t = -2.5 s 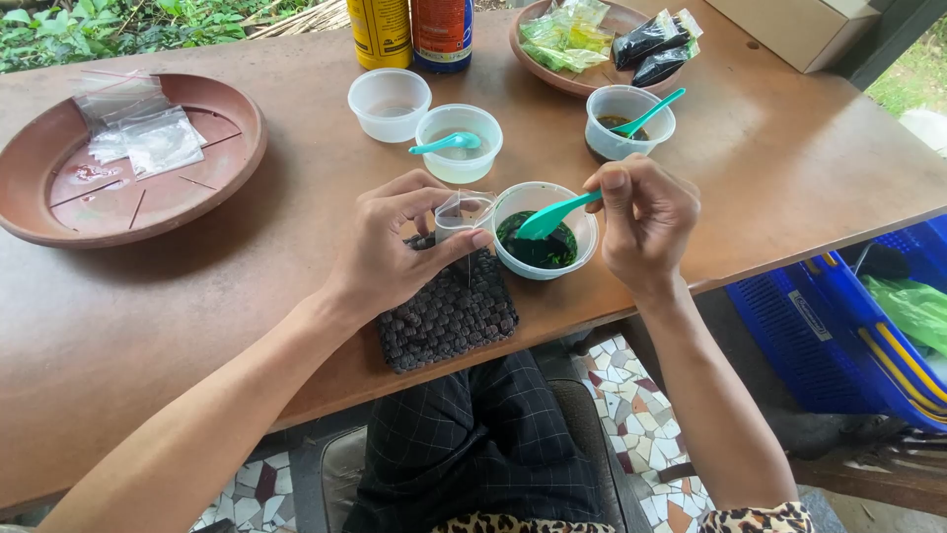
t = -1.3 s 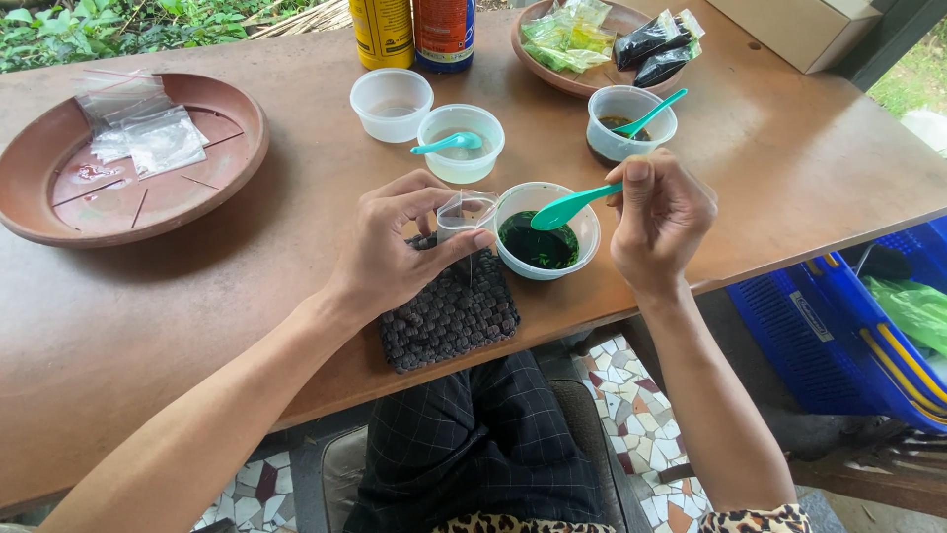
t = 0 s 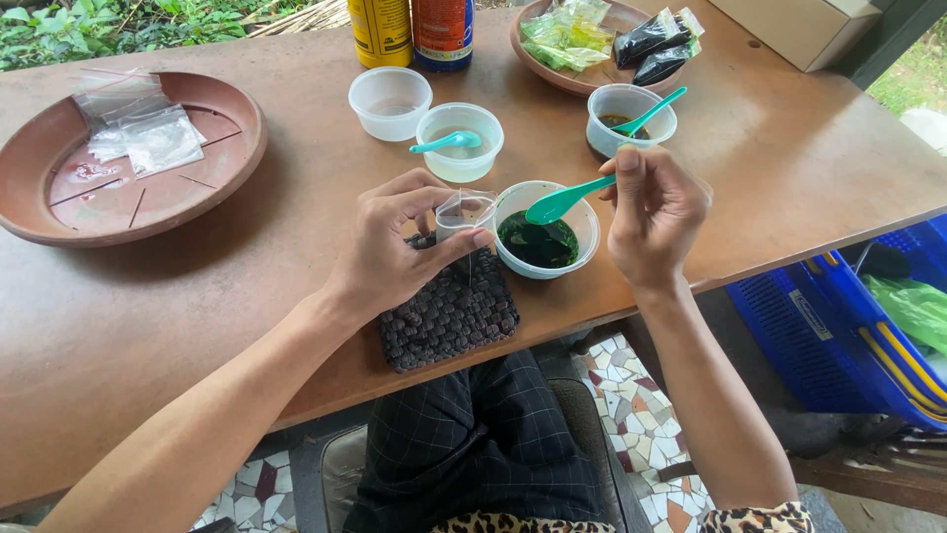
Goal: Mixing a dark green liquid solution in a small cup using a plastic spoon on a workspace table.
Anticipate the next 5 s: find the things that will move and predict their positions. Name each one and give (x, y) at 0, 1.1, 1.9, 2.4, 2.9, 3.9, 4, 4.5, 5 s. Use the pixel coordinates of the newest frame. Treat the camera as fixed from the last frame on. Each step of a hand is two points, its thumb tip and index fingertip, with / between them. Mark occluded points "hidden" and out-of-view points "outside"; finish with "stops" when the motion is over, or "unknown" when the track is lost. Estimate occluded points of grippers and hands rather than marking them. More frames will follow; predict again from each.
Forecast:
long teal plastic spoon: (573, 195) (583, 162) (592, 166) (569, 189) (576, 198) (568, 151) (550, 146) (585, 164) (551, 194)
right hand: (634, 145)/(604, 167) (613, 100)/(597, 137) (665, 102)/(624, 141) (628, 143)/(603, 163) (633, 142)/(606, 168) (600, 87)/(583, 128) (588, 74)/(563, 129) (663, 96)/(620, 137) (597, 146)/(579, 166)

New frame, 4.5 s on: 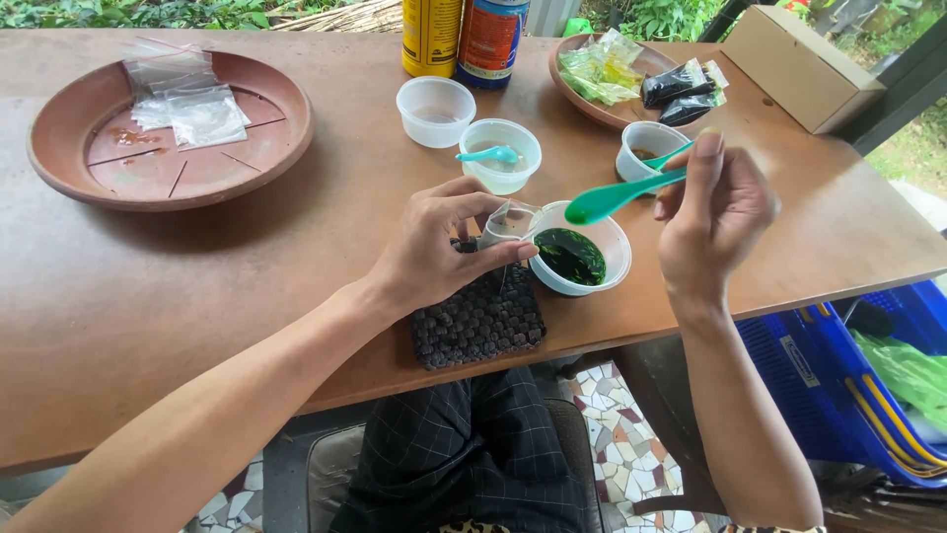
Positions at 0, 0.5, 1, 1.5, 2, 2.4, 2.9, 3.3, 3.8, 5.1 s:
long teal plastic spoon: (629, 190) (589, 214) (616, 231) (622, 222) (612, 213) (615, 229) (613, 224) (606, 231) (629, 208) (624, 210)
right hand: (713, 137)/(664, 169) (641, 175)/(618, 192) (680, 184)/(647, 208) (693, 189)/(659, 205) (674, 192)/(648, 205) (676, 196)/(648, 212) (677, 189)/(647, 206) (658, 178)/(631, 209) (661, 160)/(644, 189) (704, 165)/(658, 190)

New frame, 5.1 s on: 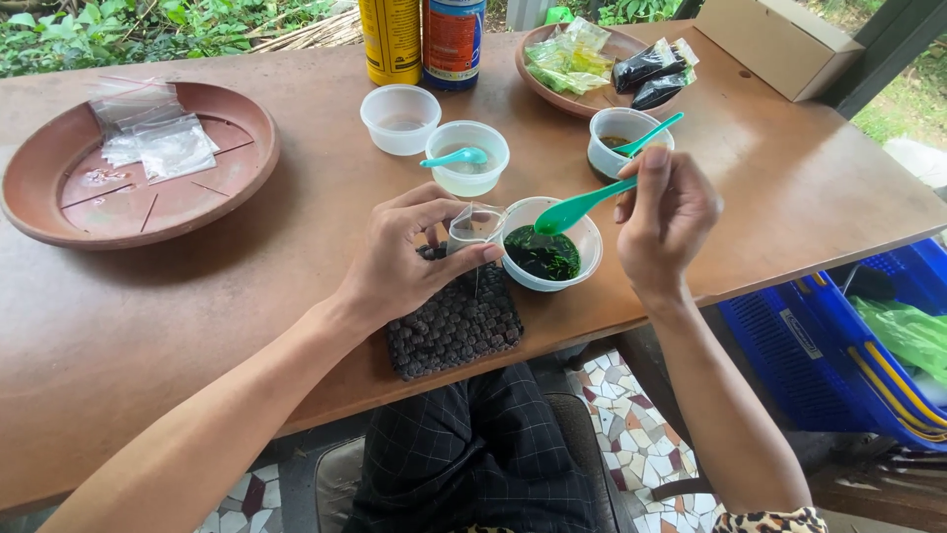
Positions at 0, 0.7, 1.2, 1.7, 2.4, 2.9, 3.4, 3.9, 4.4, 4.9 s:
long teal plastic spoon: (587, 201) (576, 203) (585, 223) (586, 212) (595, 207) (581, 219) (597, 210) (578, 217) (577, 217) (596, 201)
right hand: (660, 149)/(620, 178) (633, 171)/(605, 191) (642, 172)/(611, 201) (654, 170)/(618, 194) (666, 167)/(626, 189) (641, 175)/(611, 201) (669, 170)/(629, 191) (634, 167)/(605, 192) (616, 161)/(596, 192) (620, 150)/(604, 184)

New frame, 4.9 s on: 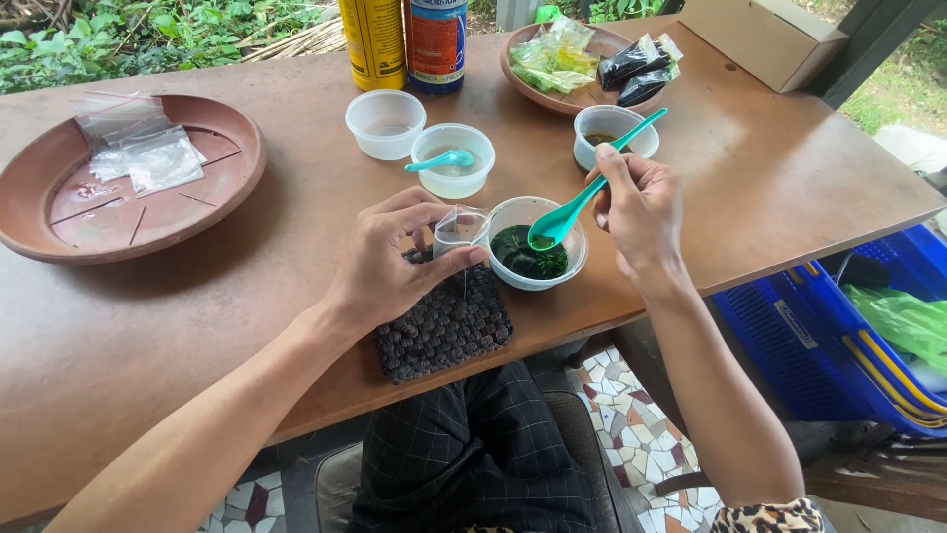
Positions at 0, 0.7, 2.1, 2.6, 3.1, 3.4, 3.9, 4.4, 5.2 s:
long teal plastic spoon: (582, 198) (535, 161) (529, 250) (537, 265) (571, 193) (567, 197) (561, 204) (585, 186) (503, 200)
right hand: (602, 147)/(588, 181) (566, 97)/(544, 140) (496, 295)/(514, 275) (510, 320)/(524, 298) (603, 133)/(584, 171) (582, 144)/(566, 181) (570, 151)/(558, 189) (599, 144)/(586, 172) (527, 166)/(527, 182)

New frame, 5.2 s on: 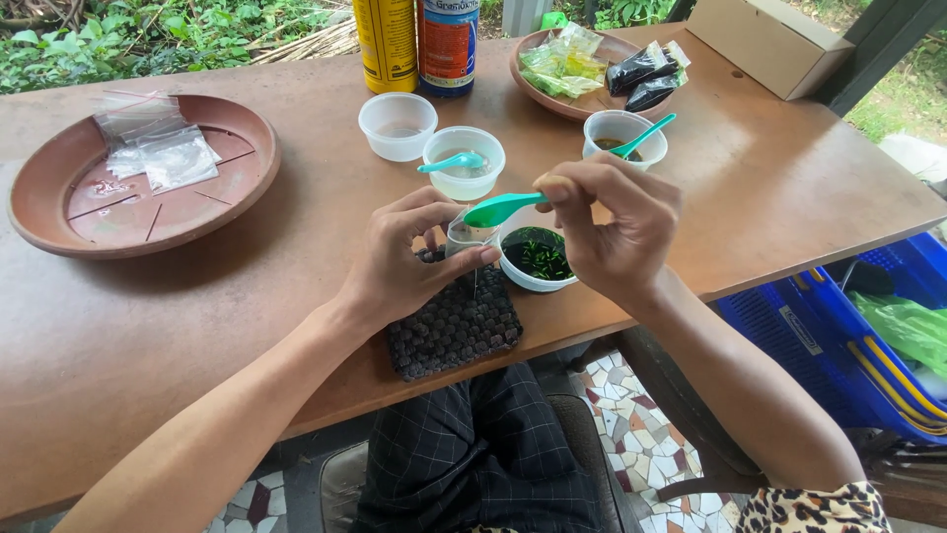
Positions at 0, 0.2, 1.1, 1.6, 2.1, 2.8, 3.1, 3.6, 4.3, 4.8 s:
long teal plastic spoon: (516, 201) (560, 179) (590, 186) (584, 205) (577, 213) (576, 213) (591, 201) (583, 169) (577, 176) (576, 204)
left hand: (493, 249)/(485, 216) (495, 245)/(489, 216) (482, 228)/(488, 226) (494, 248)/(484, 224) (494, 253)/(483, 223) stops
right hand: (541, 168)/(540, 184) (615, 143)/(588, 164) (638, 130)/(610, 163) (615, 150)/(596, 186) (594, 160)/(579, 193) (588, 160)/(577, 194) (601, 162)/(591, 189) (601, 118)/(590, 148) (647, 122)/(606, 153) (595, 154)/(580, 190)

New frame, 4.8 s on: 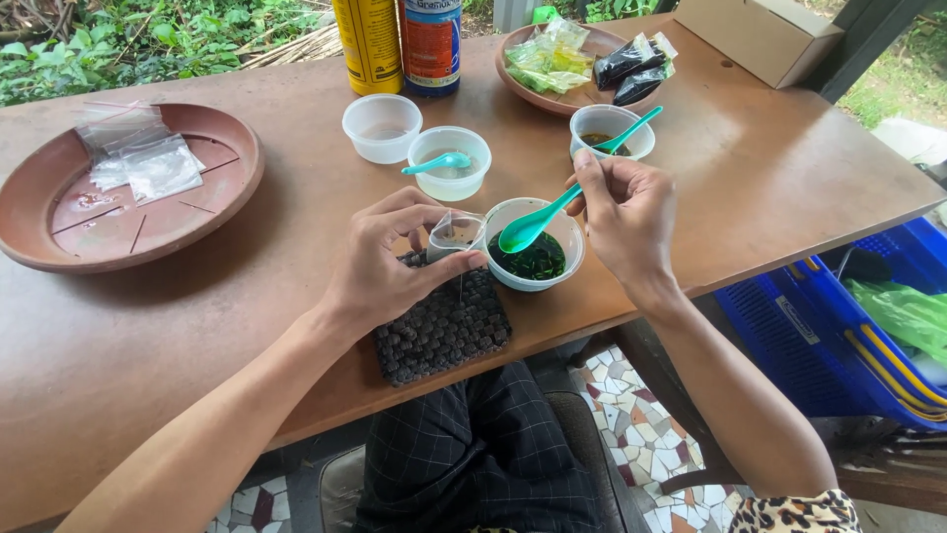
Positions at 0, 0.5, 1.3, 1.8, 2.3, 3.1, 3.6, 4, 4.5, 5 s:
long teal plastic spoon: (561, 201) (559, 204) (580, 189) (544, 161) (531, 186) (556, 205) (557, 207) (556, 207) (580, 189) (561, 167)
right hand: (578, 150)/(564, 187) (574, 153)/(558, 192) (595, 146)/(586, 172) (564, 107)/(549, 143) (574, 146)/(555, 171) (569, 155)/(556, 191) (568, 156)/(554, 192) (564, 158)/(555, 191) (591, 150)/(581, 175) (576, 118)/(567, 147)

